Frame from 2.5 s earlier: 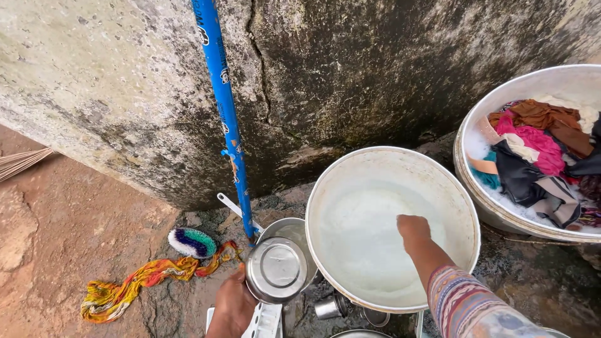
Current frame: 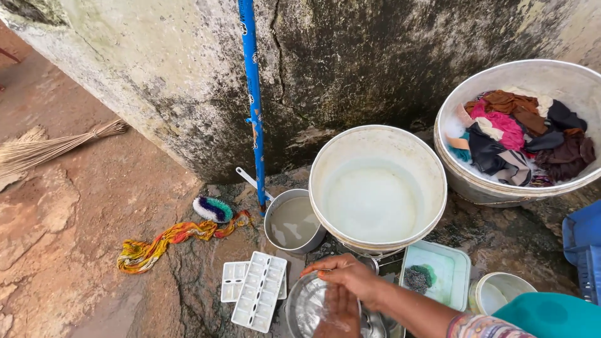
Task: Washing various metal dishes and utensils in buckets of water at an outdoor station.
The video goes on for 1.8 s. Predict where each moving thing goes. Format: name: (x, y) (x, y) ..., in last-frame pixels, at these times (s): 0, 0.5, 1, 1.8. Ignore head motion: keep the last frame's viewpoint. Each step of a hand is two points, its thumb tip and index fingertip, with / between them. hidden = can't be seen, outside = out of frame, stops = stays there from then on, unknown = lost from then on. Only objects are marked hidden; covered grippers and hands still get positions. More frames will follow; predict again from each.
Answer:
small round steel dish: (317, 306) (327, 298) (320, 295) (344, 242)
right hand: (318, 279)/(304, 277) (329, 278)/(308, 268) (334, 275)/(318, 265) (347, 233)/(324, 218)

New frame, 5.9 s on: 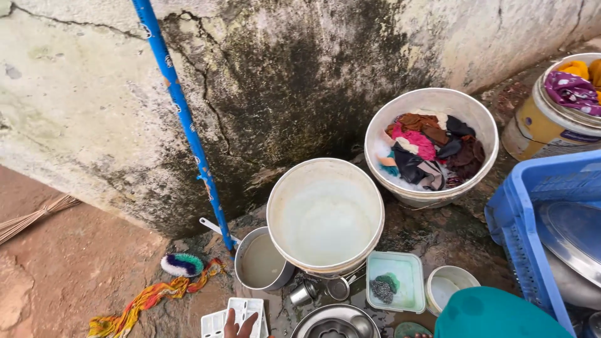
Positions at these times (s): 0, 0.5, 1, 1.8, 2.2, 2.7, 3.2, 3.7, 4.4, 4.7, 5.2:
steel tumbler: (302, 295) (302, 295) (302, 295) (292, 312) (279, 301) (258, 283) (282, 317) (356, 261) (334, 284) (317, 300) (344, 238)
small steel cup: (338, 287) (338, 287) (338, 287) (338, 287) (338, 287) (338, 287) (338, 287) (338, 287) (288, 305) (308, 325) (285, 231)

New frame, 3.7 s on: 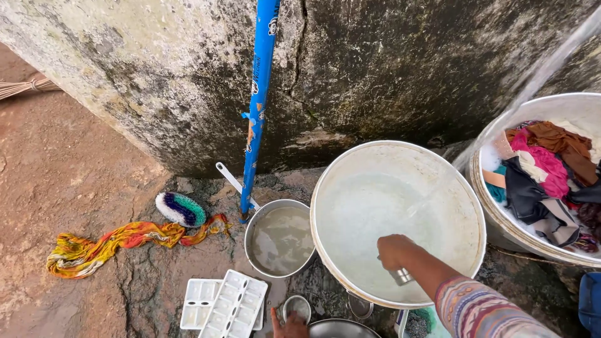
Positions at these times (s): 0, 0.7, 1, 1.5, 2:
steel tumbler: (400, 272) (396, 318) outside (393, 240) (370, 232)
small steel cup: (297, 310) (304, 298) (327, 336) (354, 224) (342, 218)
left hand: (304, 327)/(308, 321) (314, 306)/(303, 299) (315, 315)/(310, 306) (344, 234)/(324, 219) (340, 250)/(333, 242)
right hand: (381, 256)/(384, 255) (362, 323)/(345, 315) (359, 326)/(356, 308) (375, 240)/(388, 226) (378, 247)/(376, 239)

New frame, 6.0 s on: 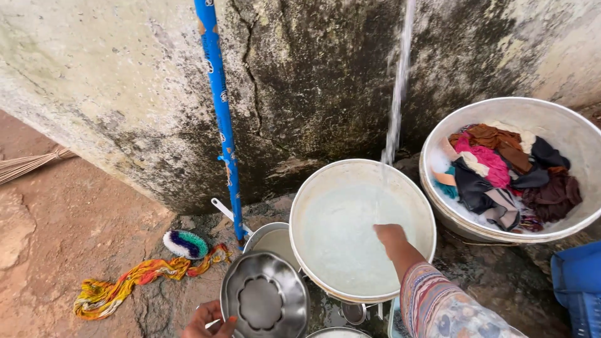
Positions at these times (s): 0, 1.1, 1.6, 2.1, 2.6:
flower-patterned steel bowl: (264, 297) (249, 305) (239, 292) (244, 297) (224, 288)
left hand: (226, 327)/(217, 314) (215, 304)/(218, 302) (218, 308)/(220, 297) (208, 308)/(219, 302) (179, 306)/(191, 294)
right hand: (360, 234)/(363, 243) (367, 237)/(365, 245) (357, 234)/(355, 242) (225, 325)/(219, 314) (218, 298)/(226, 269)

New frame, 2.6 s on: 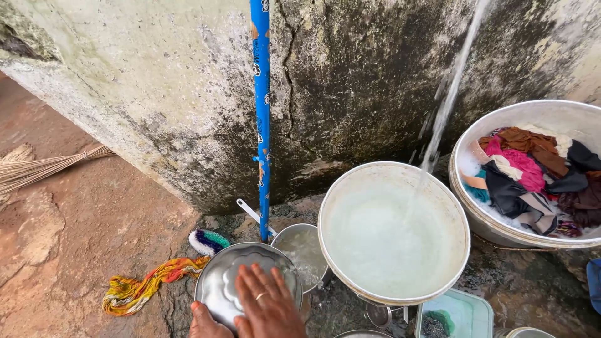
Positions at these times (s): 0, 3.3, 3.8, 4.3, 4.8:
long steel ladle: hidden outside (348, 336) (324, 321) (276, 292)
left hand: (201, 302)/(212, 291) (333, 330)/(316, 310) unknown

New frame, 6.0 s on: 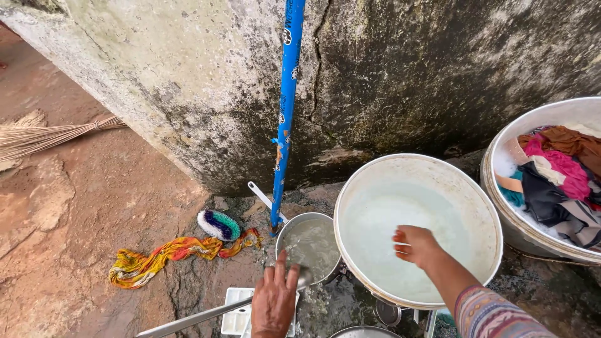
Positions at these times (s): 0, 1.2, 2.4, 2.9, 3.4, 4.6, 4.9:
long steel ladle: (235, 306) outside (388, 248) (411, 246) (388, 234) (446, 258) (425, 252)
left hand: (286, 283)/(291, 265) (296, 296)/(296, 305) (344, 303)/(339, 323) (333, 283)/(337, 277) (364, 306)/(364, 299) (302, 305)/(295, 286) (311, 291)/(303, 286)
right hand: (390, 224)/(391, 231) outside/(359, 332) (385, 222)/(386, 230) (405, 226)/(395, 224) (380, 224)/(369, 223) (425, 258)/(422, 257) (408, 247)/(403, 242)

